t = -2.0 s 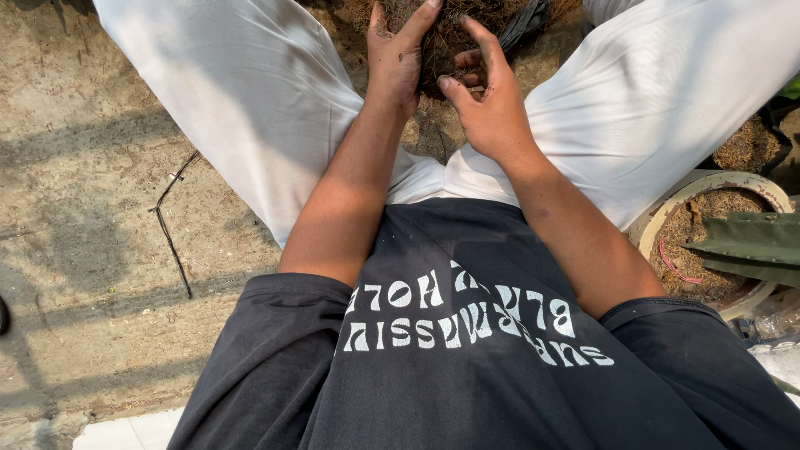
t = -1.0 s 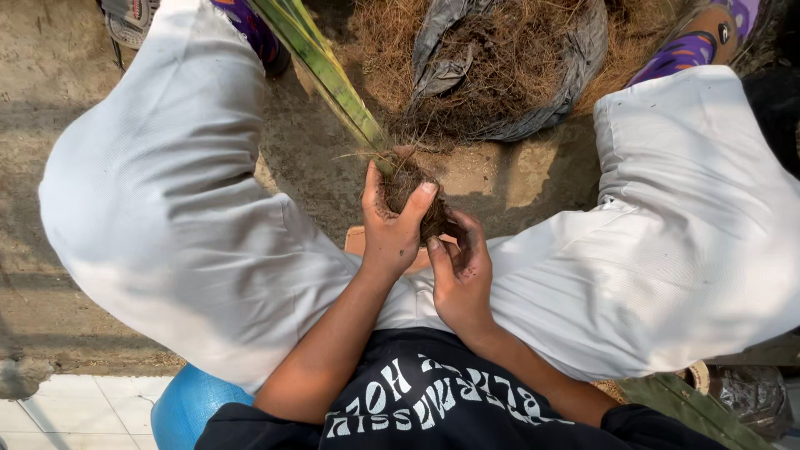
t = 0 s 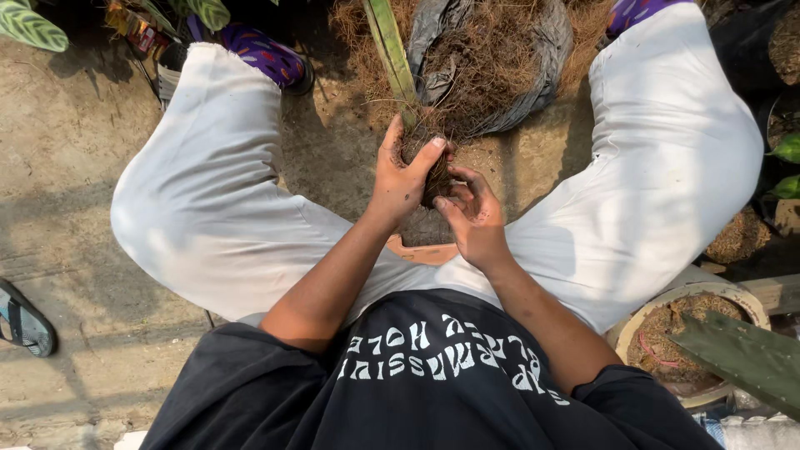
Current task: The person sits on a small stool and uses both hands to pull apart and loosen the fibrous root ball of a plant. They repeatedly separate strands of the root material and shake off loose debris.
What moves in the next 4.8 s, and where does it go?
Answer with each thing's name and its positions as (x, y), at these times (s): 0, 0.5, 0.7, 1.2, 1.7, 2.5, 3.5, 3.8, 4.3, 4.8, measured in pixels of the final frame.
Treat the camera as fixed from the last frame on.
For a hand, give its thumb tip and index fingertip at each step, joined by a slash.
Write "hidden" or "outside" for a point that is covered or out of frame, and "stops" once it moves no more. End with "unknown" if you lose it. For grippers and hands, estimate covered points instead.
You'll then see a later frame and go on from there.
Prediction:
cactus cutting with fibrous root ball: (425, 153) (427, 159) (428, 166) (413, 179) (412, 189) (430, 215) (440, 233) (440, 230) (441, 205) (432, 192)
left hand: (437, 143)/(431, 122) (437, 143)/(427, 118) (428, 158)/(421, 130) (395, 161)/(397, 142) (399, 170)/(410, 147) (416, 197)/(420, 166) (424, 219)/(427, 195) (431, 215)/(432, 194) (436, 187)/(437, 158) (444, 188)/(439, 162)
right hand: (439, 206)/(449, 173) (445, 204)/(454, 170) (448, 206)/(451, 175) (433, 217)/(438, 187) (426, 234)/(440, 203) (454, 249)/(461, 219) (461, 260)/(466, 230) (460, 258)/(467, 229) (452, 245)/(464, 217) (448, 243)/(459, 216)

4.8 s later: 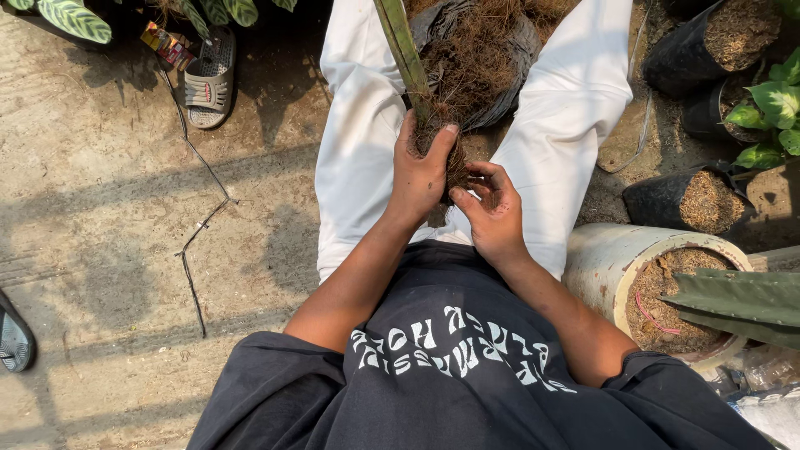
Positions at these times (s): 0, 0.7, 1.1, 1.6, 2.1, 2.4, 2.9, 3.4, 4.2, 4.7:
cactus cutting with fibrous root ball: (440, 140) (441, 143) (432, 140) (436, 141) (436, 146) (433, 149) (449, 155) (456, 173) (449, 135) (432, 60)
left hand: (452, 127)/(446, 110) (451, 132)/(449, 113) (445, 118)/(444, 110) (449, 137)/(434, 94) (441, 136)/(428, 108) (435, 132)/(427, 111) (457, 140)/(443, 114) (462, 158)/(447, 127) (452, 113)/(453, 99) (455, 49)/(438, 22)
right hand: (456, 193)/(465, 168) (455, 194)/(465, 167) (448, 191)/(459, 166) (464, 185)/(486, 155) (459, 187)/(474, 160) (452, 191)/(464, 165) (473, 195)/(484, 169) (481, 212)/(488, 186) (467, 186)/(491, 152) (456, 120)/(482, 75)

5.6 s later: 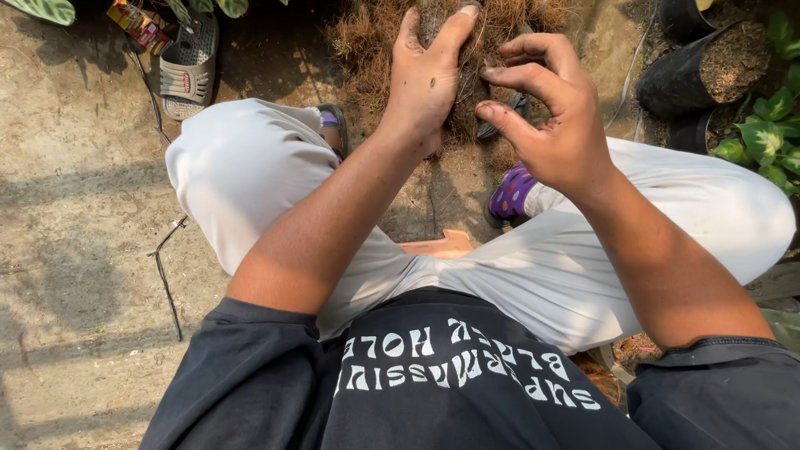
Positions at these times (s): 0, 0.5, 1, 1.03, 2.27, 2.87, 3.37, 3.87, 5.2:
cactus cutting with fibrous root ball: (460, 56) (463, 78) (470, 90) (470, 91) (476, 83) (480, 84) (485, 103) (457, 83) (456, 88)
left hand: (461, 10)/outside (449, 22)/(453, 21) (453, 35)/(454, 41) (453, 36)/(454, 44) (440, 38)/(458, 34) (459, 46)/(458, 69) (473, 63)/(470, 71) (463, 55)/(450, 60) (461, 59)/(439, 69)
right hand: (483, 109)/(495, 81) (485, 108)/(491, 78) (480, 113)/(489, 80) (478, 114)/(487, 81) (491, 105)/(495, 42) (515, 84)/(520, 45) (561, 110)/(572, 105) (499, 145)/(521, 142) unknown

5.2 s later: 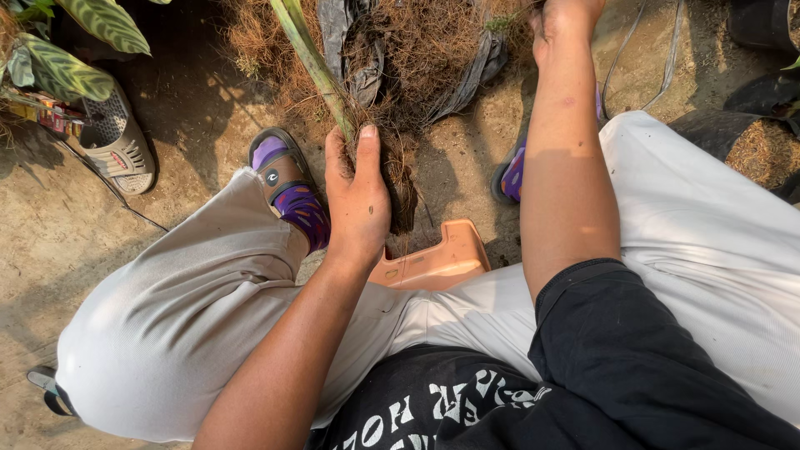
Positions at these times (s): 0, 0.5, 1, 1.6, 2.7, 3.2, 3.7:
cactus cutting with fibrous root ball: (378, 153) (378, 167) (338, 176) (342, 283) (378, 353) (427, 253) (400, 180)
left hand: (365, 127)/(352, 116) (367, 135)/(358, 124) (263, 144)/(285, 101) (344, 214)/(392, 203) (353, 311)/(332, 221) (403, 171)/(414, 171) (363, 149)/(355, 166)

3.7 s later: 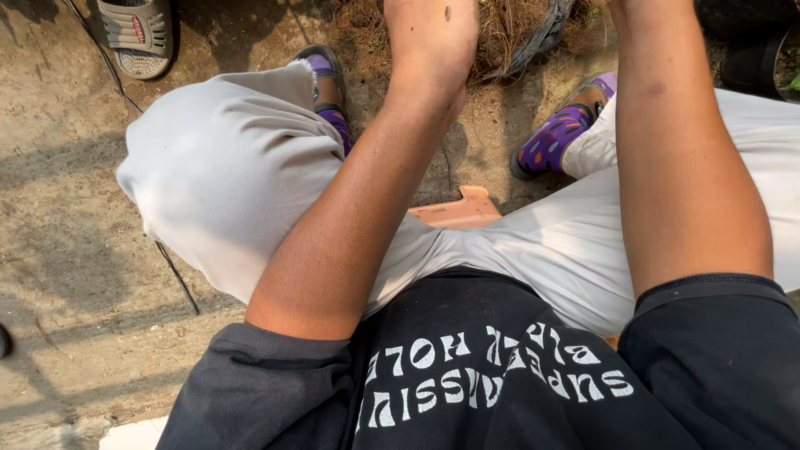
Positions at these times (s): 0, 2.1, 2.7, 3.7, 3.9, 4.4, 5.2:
cactus cutting with fibrous root ball: (481, 25) (420, 25) (441, 41) (445, 25) (445, 18) (439, 24) outside
clump of dark soil and fiber: hidden hidden hidden hidden hidden (477, 2) outside
left hand: outside/(444, 3) outside outside/(416, 6) outside outside outside outside
right hand: outside outside (453, 6)/outside unknown

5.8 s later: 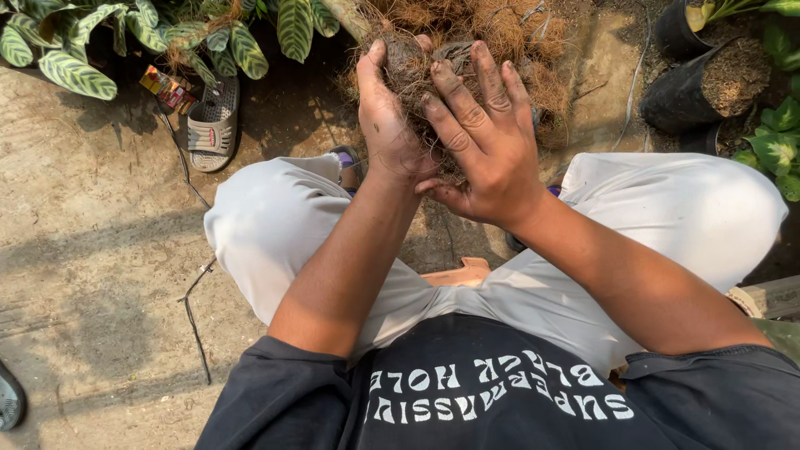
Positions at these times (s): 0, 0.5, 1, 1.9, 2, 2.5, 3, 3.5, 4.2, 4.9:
cactus cutting with fibrous root ball: (419, 85) (432, 81) (442, 81) (446, 90) (447, 85) (459, 89) (461, 95) (461, 109) (454, 102) (455, 96)
left hand: (376, 46)/(420, 40) (422, 49)/(397, 20) (437, 51)/(415, 27) (437, 43)/(444, 31) (434, 43)/(442, 32) (450, 50)/(466, 37) (453, 57)/(462, 36) (436, 54)/(443, 25) (429, 56)/(445, 27) (431, 64)/(435, 21)
right hand: (416, 182)/(431, 99) (442, 172)/(448, 85) (466, 170)/(488, 68) (459, 172)/(477, 70) (480, 169)/(497, 72) (493, 170)/(511, 84) (475, 172)/(495, 90) (467, 185)/(487, 104) (467, 186)/(485, 104) (463, 216)/(487, 132)

